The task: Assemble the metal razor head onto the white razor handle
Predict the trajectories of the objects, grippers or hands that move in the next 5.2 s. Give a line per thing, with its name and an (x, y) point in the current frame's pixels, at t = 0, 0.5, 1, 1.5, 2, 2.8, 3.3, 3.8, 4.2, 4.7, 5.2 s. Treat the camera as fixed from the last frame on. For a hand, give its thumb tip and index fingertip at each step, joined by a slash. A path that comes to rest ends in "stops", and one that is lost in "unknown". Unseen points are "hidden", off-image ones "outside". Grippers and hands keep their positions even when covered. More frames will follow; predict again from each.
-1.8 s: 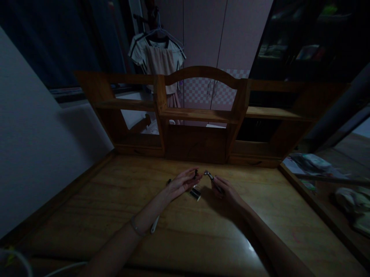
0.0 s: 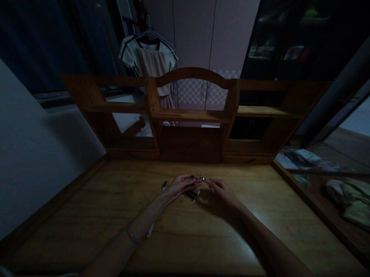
metal razor handle with dark grip: (209, 183) (209, 186) (207, 188) (209, 187) (209, 188) (210, 187) (209, 188) (208, 187) (208, 187) (211, 185) (215, 179)
razor head cartridge: (193, 178) (197, 183) (196, 185) (197, 184) (198, 185) (198, 186) (198, 186) (198, 184) (198, 182) (201, 178) (207, 171)
white toothbrush: (153, 223) (153, 223) (153, 223) (153, 223) (153, 223) (153, 223) (153, 223) (153, 223) (153, 223) (153, 223) (159, 205)
left hand: (195, 180)/(198, 178) (196, 185)/(202, 181) (197, 186)/(200, 179) (197, 186)/(201, 180) (197, 186)/(201, 181) (196, 187)/(201, 180) (197, 187)/(201, 181) (197, 183)/(200, 179) (197, 181)/(198, 178) (183, 167)/(186, 177) (159, 213)/(159, 210)
right hand: (208, 181)/(209, 190) (206, 187)/(207, 194) (206, 188)/(204, 193) (205, 187)/(208, 196) (204, 188)/(205, 197) (204, 187)/(207, 198) (204, 190)/(203, 196) unknown

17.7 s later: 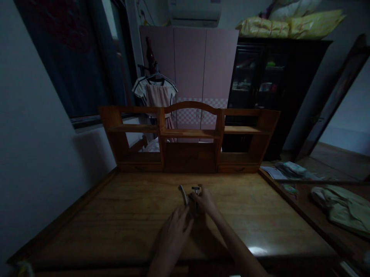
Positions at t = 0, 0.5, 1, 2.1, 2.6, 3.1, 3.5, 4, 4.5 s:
metal razor handle with dark grip: (197, 199) (220, 193) (214, 181) (207, 185) (206, 185) (207, 185) stops
razor head cartridge: (195, 188) (217, 180) (208, 174) (199, 179) stops
white toothbrush: (186, 200) (181, 203) (181, 208) stops
pack of spare razor cartridges: (205, 193) (205, 193) (197, 195) (196, 200) stops
left hand: (188, 220)/(187, 208) (184, 217)/(187, 213) (193, 203)/(201, 190) (199, 181)/(199, 180) (197, 181)/(198, 181) (198, 182)/(200, 183) stops
right hand: (196, 193)/(198, 186) (218, 187)/(221, 177) (214, 180)/(214, 172) (207, 186)/(202, 184) (206, 186)/(202, 185) (208, 186)/(204, 185) (207, 185)/(205, 185) (208, 185)/(206, 186) (207, 185)/(206, 188)

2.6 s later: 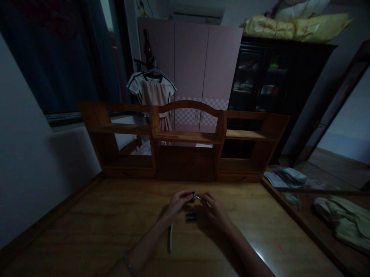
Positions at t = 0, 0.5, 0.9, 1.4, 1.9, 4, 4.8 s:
metal razor handle with dark grip: (203, 201) (205, 201) (206, 201) (207, 201) (208, 203) (222, 195) (215, 199)
razor head cartridge: (194, 196) (195, 197) (195, 198) (197, 197) (197, 197) (192, 212) (189, 212)
left hand: (193, 195)/(194, 194) (194, 196)/(196, 196) (195, 197)/(197, 198) (195, 195)/(198, 197) (195, 196)/(198, 197) (191, 211)/(190, 206) (179, 202)/(176, 199)
right hand: (204, 202)/(198, 199) (205, 202)/(201, 201) (205, 201)/(202, 200) (205, 201)/(203, 201) (205, 202)/(203, 204) (218, 192)/(216, 195) (211, 198)/(211, 200)

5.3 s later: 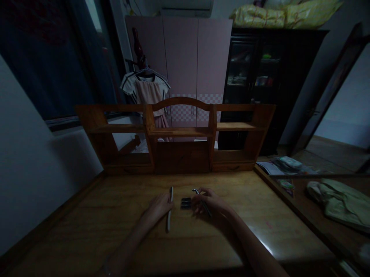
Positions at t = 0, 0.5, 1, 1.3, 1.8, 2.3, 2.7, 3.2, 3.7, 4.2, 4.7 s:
metal razor handle with dark grip: (203, 202) (204, 196) (203, 183) (202, 188) stops
white toothbrush: (170, 209) (170, 186) (174, 179) (182, 183) (181, 184) (181, 184) (180, 183) (180, 183) (182, 182) (181, 181) (179, 180)
left hand: (171, 202)/(169, 203) (172, 182)/(171, 185) (177, 182)/(178, 179) (183, 187)/(185, 180) (182, 187)/(185, 182) (181, 187)/(183, 181) stops
right hand: (196, 196)/(198, 196) (199, 189)/(198, 190) (203, 183)/(199, 183) (202, 184)/(197, 188) stops

